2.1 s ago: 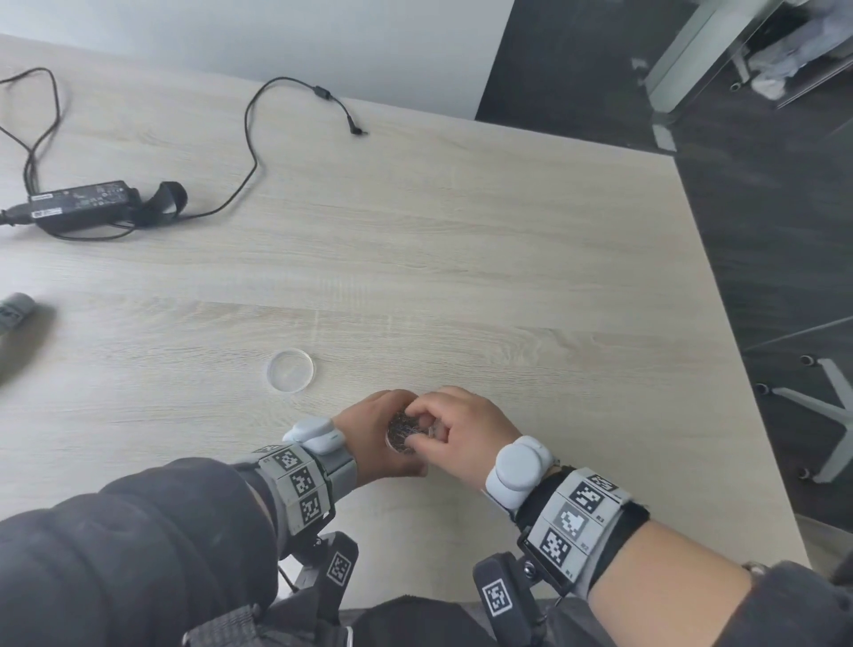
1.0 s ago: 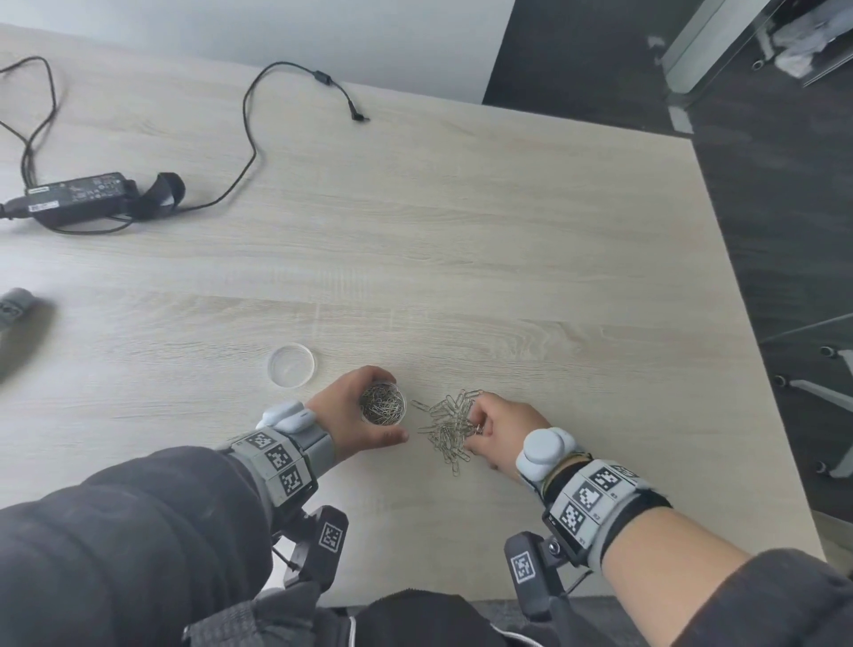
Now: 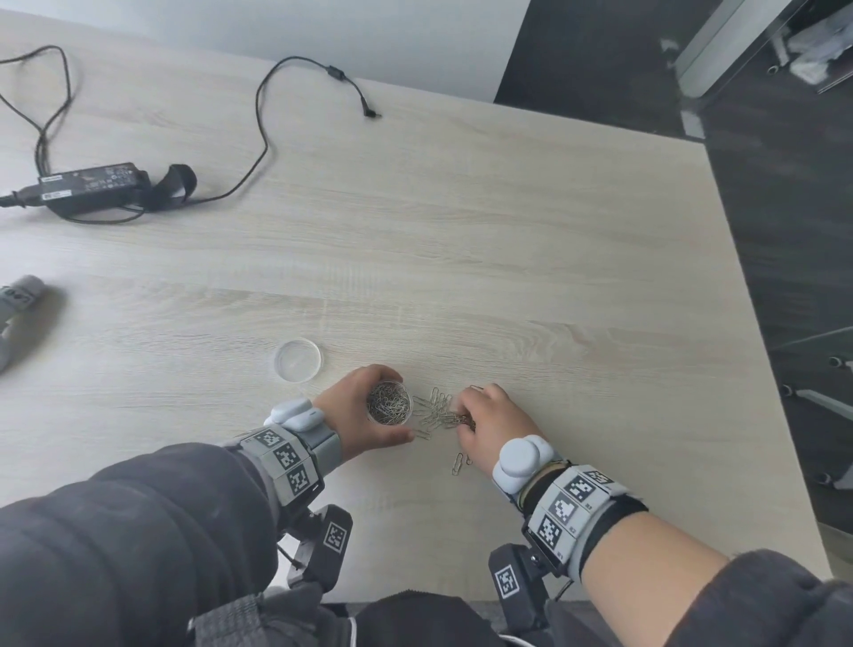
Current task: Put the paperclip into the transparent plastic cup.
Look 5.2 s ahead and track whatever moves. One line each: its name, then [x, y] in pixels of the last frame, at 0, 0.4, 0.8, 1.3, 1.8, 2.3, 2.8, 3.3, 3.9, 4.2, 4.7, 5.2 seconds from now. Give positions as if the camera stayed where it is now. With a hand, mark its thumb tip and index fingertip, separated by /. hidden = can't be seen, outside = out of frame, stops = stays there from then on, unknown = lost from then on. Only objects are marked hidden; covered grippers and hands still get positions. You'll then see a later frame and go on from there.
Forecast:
bunch of metal paperclips: [450, 415] [462, 414] [441, 398] [385, 413] [387, 407] [395, 403] [393, 406] stops
right hand: [464, 427]/[456, 414] [481, 424]/[476, 420] [436, 406]/[434, 402] [387, 418]/[379, 410] [463, 406]/[455, 389] [481, 482]/[499, 472] [467, 429]/[475, 412] [449, 454]/[450, 412] [467, 431]/[462, 430] [463, 421]/[457, 418] [398, 409]/[392, 402] [491, 438]/[504, 432]

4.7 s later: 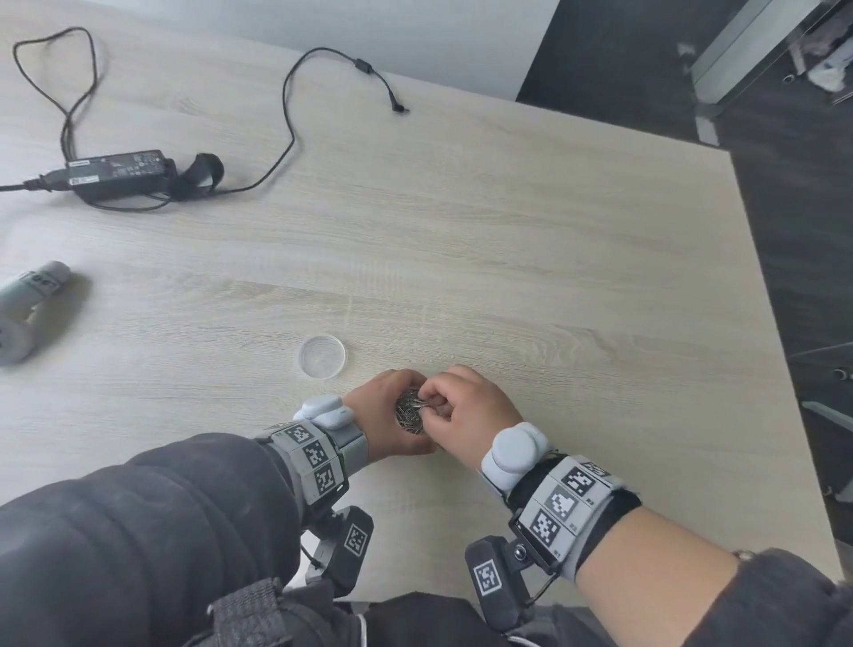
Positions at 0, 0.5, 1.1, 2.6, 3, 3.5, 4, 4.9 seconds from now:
transparent plastic cup: [412, 412] [415, 408] [417, 407] [425, 408] [413, 412] [395, 412] [388, 419] [386, 420]
bunch of metal paperclips: [412, 412] [415, 408] [417, 407] [425, 408] [413, 412] [395, 412] [388, 419] [383, 420]
left hand: [438, 444]/[432, 391] [436, 443]/[429, 386] [437, 442]/[429, 384] [454, 439]/[434, 385] [442, 443]/[433, 394] [412, 449]/[409, 390] [405, 457]/[405, 396] [404, 457]/[407, 402]
right hand: [426, 410]/[420, 403] [516, 442]/[529, 436] [476, 435]/[487, 425] [474, 405]/[470, 403] [424, 408]/[412, 401] [493, 430]/[502, 416] [494, 422]/[485, 415] [394, 422]/[391, 417]

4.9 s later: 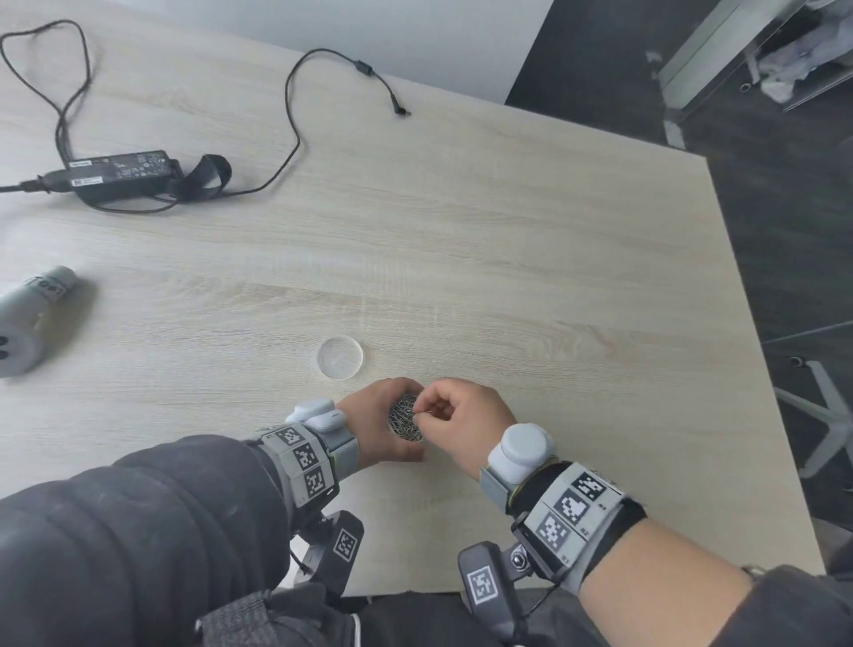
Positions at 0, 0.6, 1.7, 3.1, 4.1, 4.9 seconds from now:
right hand: [420, 419]/[417, 414] [505, 430]/[506, 425] [455, 413]/[454, 408] [486, 440]/[490, 416] [453, 418]/[452, 386] [471, 412]/[459, 406]

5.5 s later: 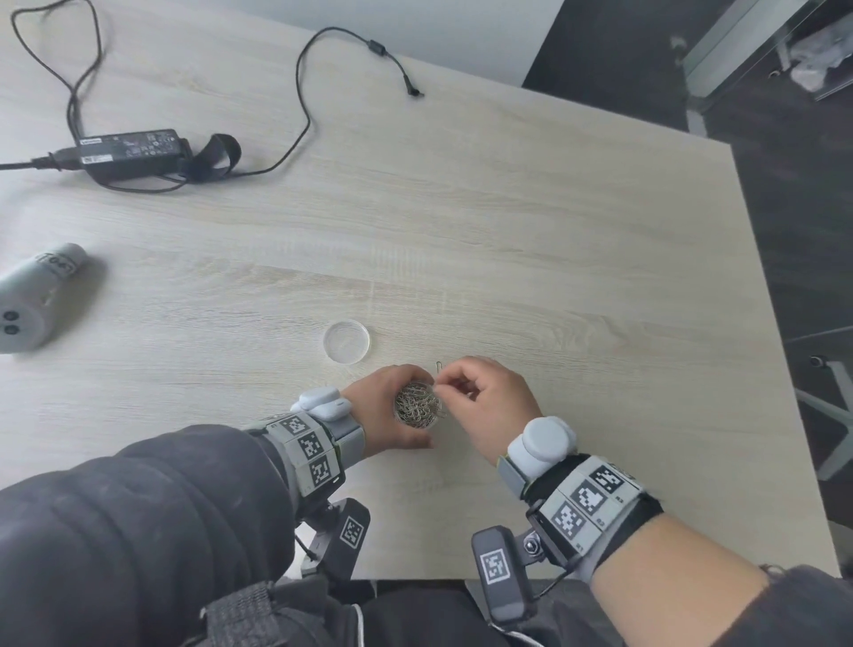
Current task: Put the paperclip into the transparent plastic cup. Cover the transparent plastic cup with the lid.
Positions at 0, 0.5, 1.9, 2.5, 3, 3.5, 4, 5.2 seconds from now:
transparent plastic cup: [417, 404] [418, 404] [409, 404] [409, 404] [410, 405] [410, 406] [409, 406] [319, 411]
bunch of metal paperclips: [417, 404] [418, 404] [409, 404] [409, 404] [410, 405] [410, 406] [409, 406] [319, 411]
left hand: [434, 441]/[431, 383] [437, 442]/[432, 382] [426, 440]/[420, 380] [427, 441]/[422, 380] [426, 442]/[423, 385] [429, 444]/[424, 383] [430, 442]/[423, 382] [343, 441]/[333, 381]
right hand: [438, 389]/[437, 386] [487, 426]/[489, 420] [454, 391]/[454, 386] [461, 412]/[463, 412] [429, 382]/[439, 390] [483, 423]/[488, 424] [427, 413]/[436, 418] [361, 371]/[338, 327]

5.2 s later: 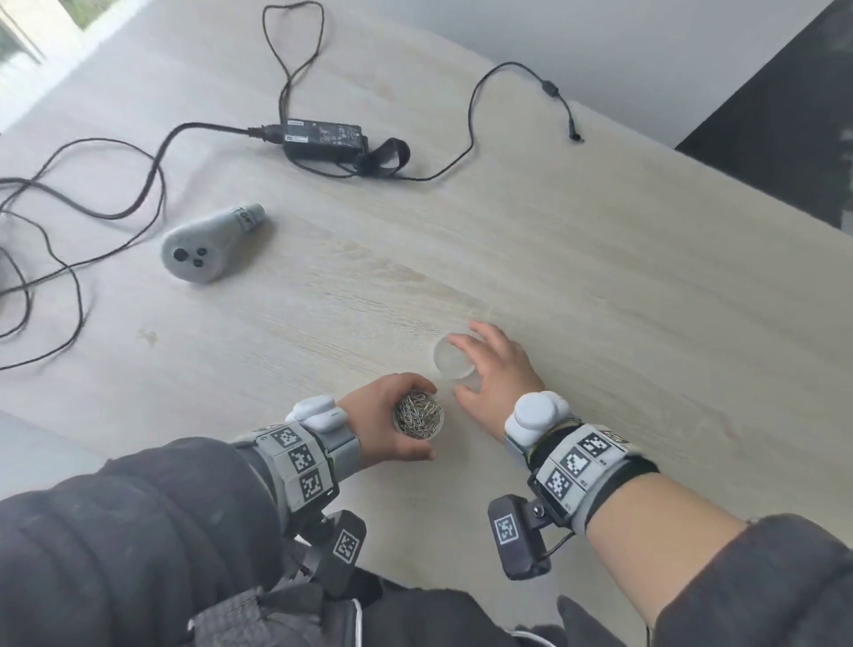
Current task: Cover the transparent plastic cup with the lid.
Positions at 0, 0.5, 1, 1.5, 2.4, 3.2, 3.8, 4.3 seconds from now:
transparent plastic cup: [418, 415] [416, 416] [580, 414] [721, 450] [767, 423] [687, 414] [615, 437] [554, 460]
round transparent lid: [454, 356] [483, 367] [618, 418] [747, 453] [828, 425] [734, 411] [646, 437] [560, 459]
bunch of metal paperclips: [418, 415] [416, 416] [577, 415] [720, 453] [753, 429] [674, 423] [607, 443] hidden
left hand: [438, 452]/[435, 391] [440, 448]/[432, 386] [608, 456]/[595, 383] [712, 491]/[758, 372] [760, 466]/[765, 388] [687, 448]/[685, 381] [619, 478]/[628, 395] [492, 456]/[486, 403]
right hand: [460, 389]/[450, 340] [460, 379]/[463, 343] [605, 445]/[613, 400] [747, 484]/[703, 424] [807, 427]/[799, 426] [717, 418]/[707, 422] [635, 445]/[620, 447] [543, 489]/[562, 445]

